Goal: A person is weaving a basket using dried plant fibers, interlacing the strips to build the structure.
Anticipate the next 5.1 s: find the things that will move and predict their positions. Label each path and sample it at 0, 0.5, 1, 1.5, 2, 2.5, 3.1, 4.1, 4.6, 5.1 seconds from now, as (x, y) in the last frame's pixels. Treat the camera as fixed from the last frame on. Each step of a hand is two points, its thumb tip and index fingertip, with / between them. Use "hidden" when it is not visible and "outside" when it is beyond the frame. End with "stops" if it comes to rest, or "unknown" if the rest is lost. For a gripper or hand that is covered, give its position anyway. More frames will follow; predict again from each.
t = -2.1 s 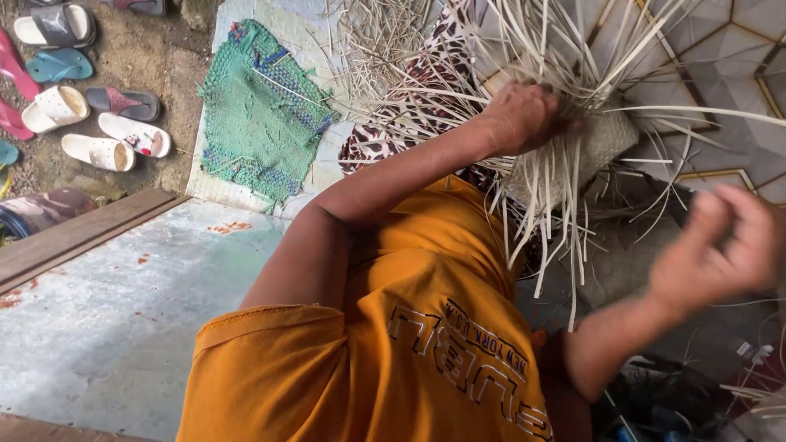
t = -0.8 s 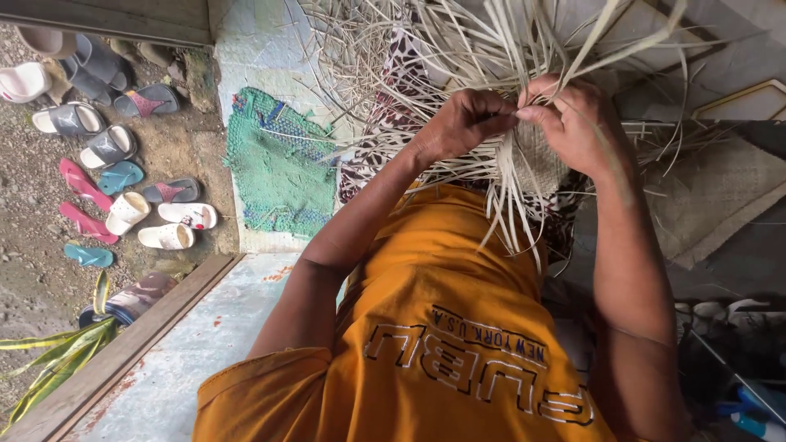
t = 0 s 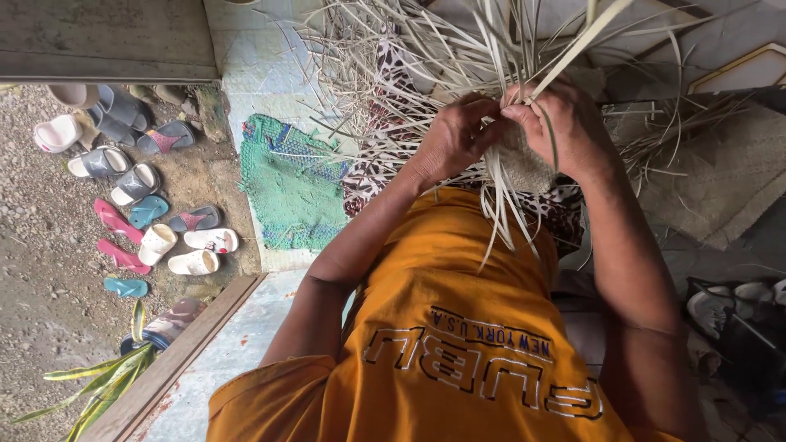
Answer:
left hand: (502, 126)/(505, 123) (491, 117)/(498, 120) (496, 102)/(495, 121) (506, 117)/(507, 127) (516, 119)/(518, 125) (523, 121)/(525, 125) (531, 113)/(528, 125) (531, 107)/(529, 94) (536, 113)/(535, 100) (532, 128)/(525, 106)
right hand: (511, 108)/(513, 101) (498, 131)/(494, 123) (504, 118)/(500, 116) (520, 108)/(520, 106) (529, 101)/(528, 99) (528, 100)/(536, 82) (532, 102)/(542, 88) (533, 146)/(519, 153) (548, 112)/(548, 104) (547, 111)/(539, 110)

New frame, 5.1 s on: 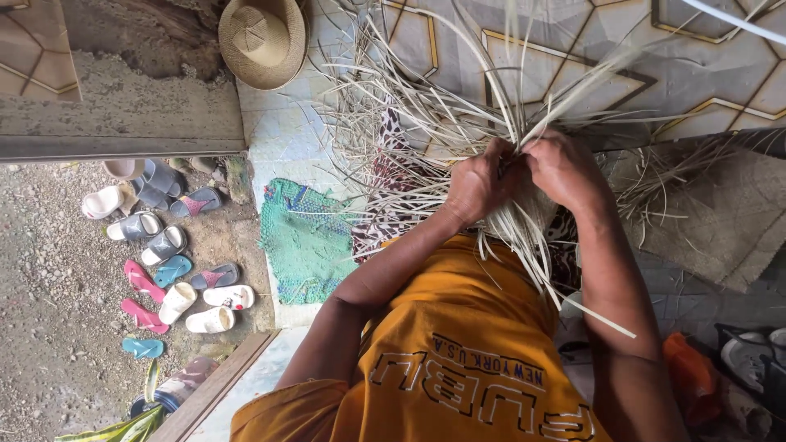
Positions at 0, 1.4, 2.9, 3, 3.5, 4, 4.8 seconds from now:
left hand: (519, 171)/(511, 154) (492, 166)/(494, 171) (496, 171)/(504, 167) (493, 165)/(498, 168) (501, 160)/(504, 166) (507, 157)/(506, 161) (513, 153)/(508, 167)
right hand: (529, 156)/(523, 156) (533, 169)/(531, 144) (503, 156)/(509, 148) (504, 161)/(509, 153) (511, 147)/(514, 147) (515, 174)/(517, 168) (526, 161)/(521, 155)

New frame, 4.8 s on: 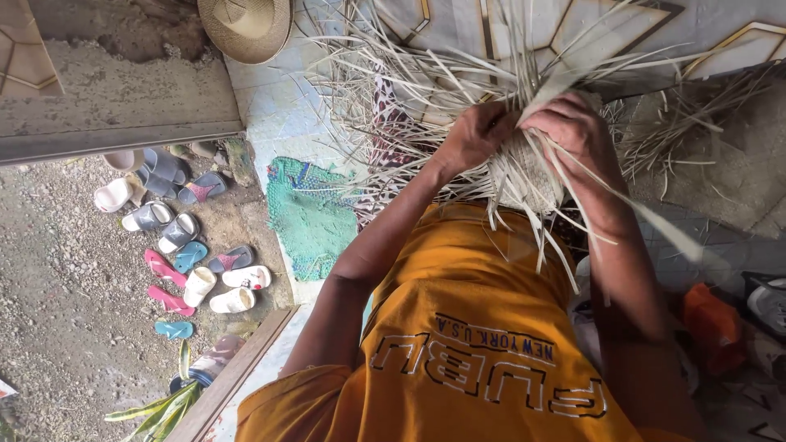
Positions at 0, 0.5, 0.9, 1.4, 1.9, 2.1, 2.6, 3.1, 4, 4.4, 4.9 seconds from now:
partly woven straw basket: (536, 153) (540, 154) (539, 151) (537, 143) (538, 151) (540, 152) (546, 160) (537, 153) (543, 136) (544, 135) (539, 153)
left hand: (514, 120)/(509, 135) (525, 127)/(527, 129) (527, 129)/(539, 118) (523, 117)/(515, 113) (524, 121)/(516, 108) (523, 127)/(521, 106) (536, 148)/(536, 120) (529, 121)/(529, 129) (506, 126)/(504, 124) (501, 126)/(501, 132) (499, 138)/(503, 135)
right hand: (528, 128)/(523, 122) (539, 108)/(545, 109) (541, 103)/(540, 95) (544, 123)/(538, 121) (543, 109)/(532, 107) (545, 110)/(540, 109) (573, 126)/(545, 124) (533, 109)/(532, 111) (494, 171)/(495, 161) (495, 170)/(495, 162) (556, 127)/(551, 105)

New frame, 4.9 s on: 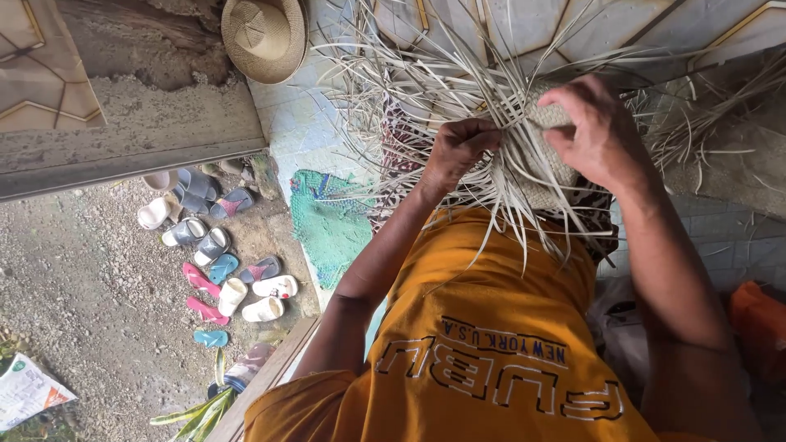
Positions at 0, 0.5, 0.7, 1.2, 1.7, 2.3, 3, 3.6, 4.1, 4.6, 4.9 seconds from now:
left hand: (499, 138)/(502, 134) (502, 143)/(507, 137) (501, 142)/(506, 136) (495, 140)/(501, 132) (502, 140)/(512, 136) (514, 138)/(511, 135) (509, 122)/(511, 133) (507, 118)/(512, 129) (516, 117)/(525, 122) (516, 115)/(523, 120) (520, 114)/(527, 110)
right hand: (557, 122)/(549, 100) (505, 112)/(510, 110) (509, 118)/(512, 119) (512, 121)/(534, 127) (507, 121)/(517, 120) (524, 102)/(514, 101) (527, 107)/(522, 102) (526, 106)/(532, 103) (529, 102)/(533, 89) (533, 94)/(527, 77) (534, 101)/(535, 90)

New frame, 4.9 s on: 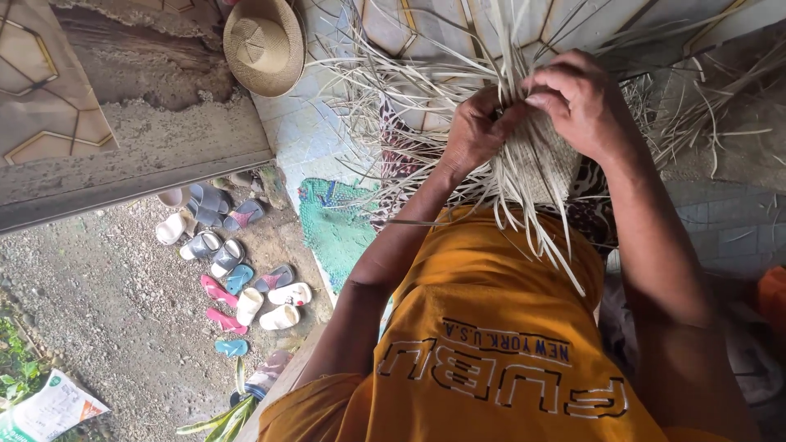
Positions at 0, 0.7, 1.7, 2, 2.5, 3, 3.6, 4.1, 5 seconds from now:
left hand: (518, 111)/(525, 107) (529, 115)/(519, 115) (528, 101)/(522, 104) (530, 101)/(527, 92) (538, 89)/(527, 84) (528, 107)/(513, 91) (524, 107)/(522, 73) (521, 103)/(513, 83) (521, 96)/(523, 108)
right hand: (532, 96)/(532, 86) (549, 94)/(554, 111) (541, 128)/(544, 122) (537, 131)/(537, 127) (561, 80)/(541, 66) (559, 92)/(539, 87) (554, 102)/(545, 89) (544, 104)/(545, 95) (497, 124)/(495, 121)

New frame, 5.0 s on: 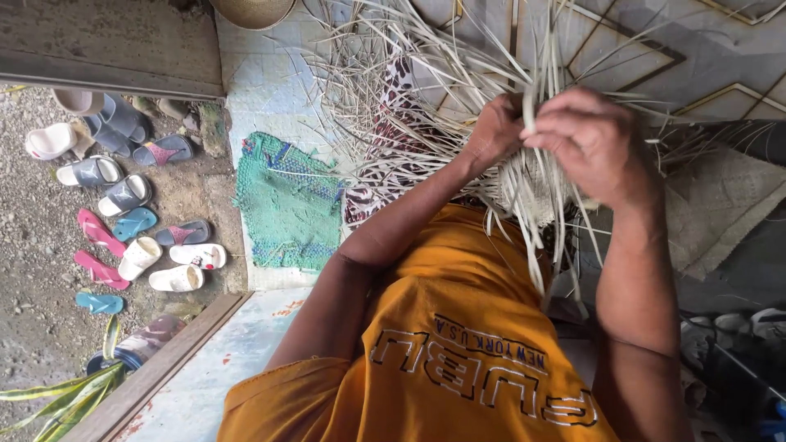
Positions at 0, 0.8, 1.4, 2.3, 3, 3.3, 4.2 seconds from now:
partly woven straw basket: (547, 166) (558, 153) (551, 168) stops
left hand: (539, 117)/(537, 129) (524, 132)/(523, 136) (532, 145)/(523, 159) (520, 146)/(525, 145) (509, 143)/(522, 137) (529, 145)/(528, 139) (533, 136)/(538, 138)
right hand: (530, 133)/(531, 130) (494, 183)/(485, 173) (547, 124)/(552, 120) (534, 131)/(538, 127) (534, 128)/(539, 126) (535, 126)/(538, 122) (541, 122)/(545, 102)

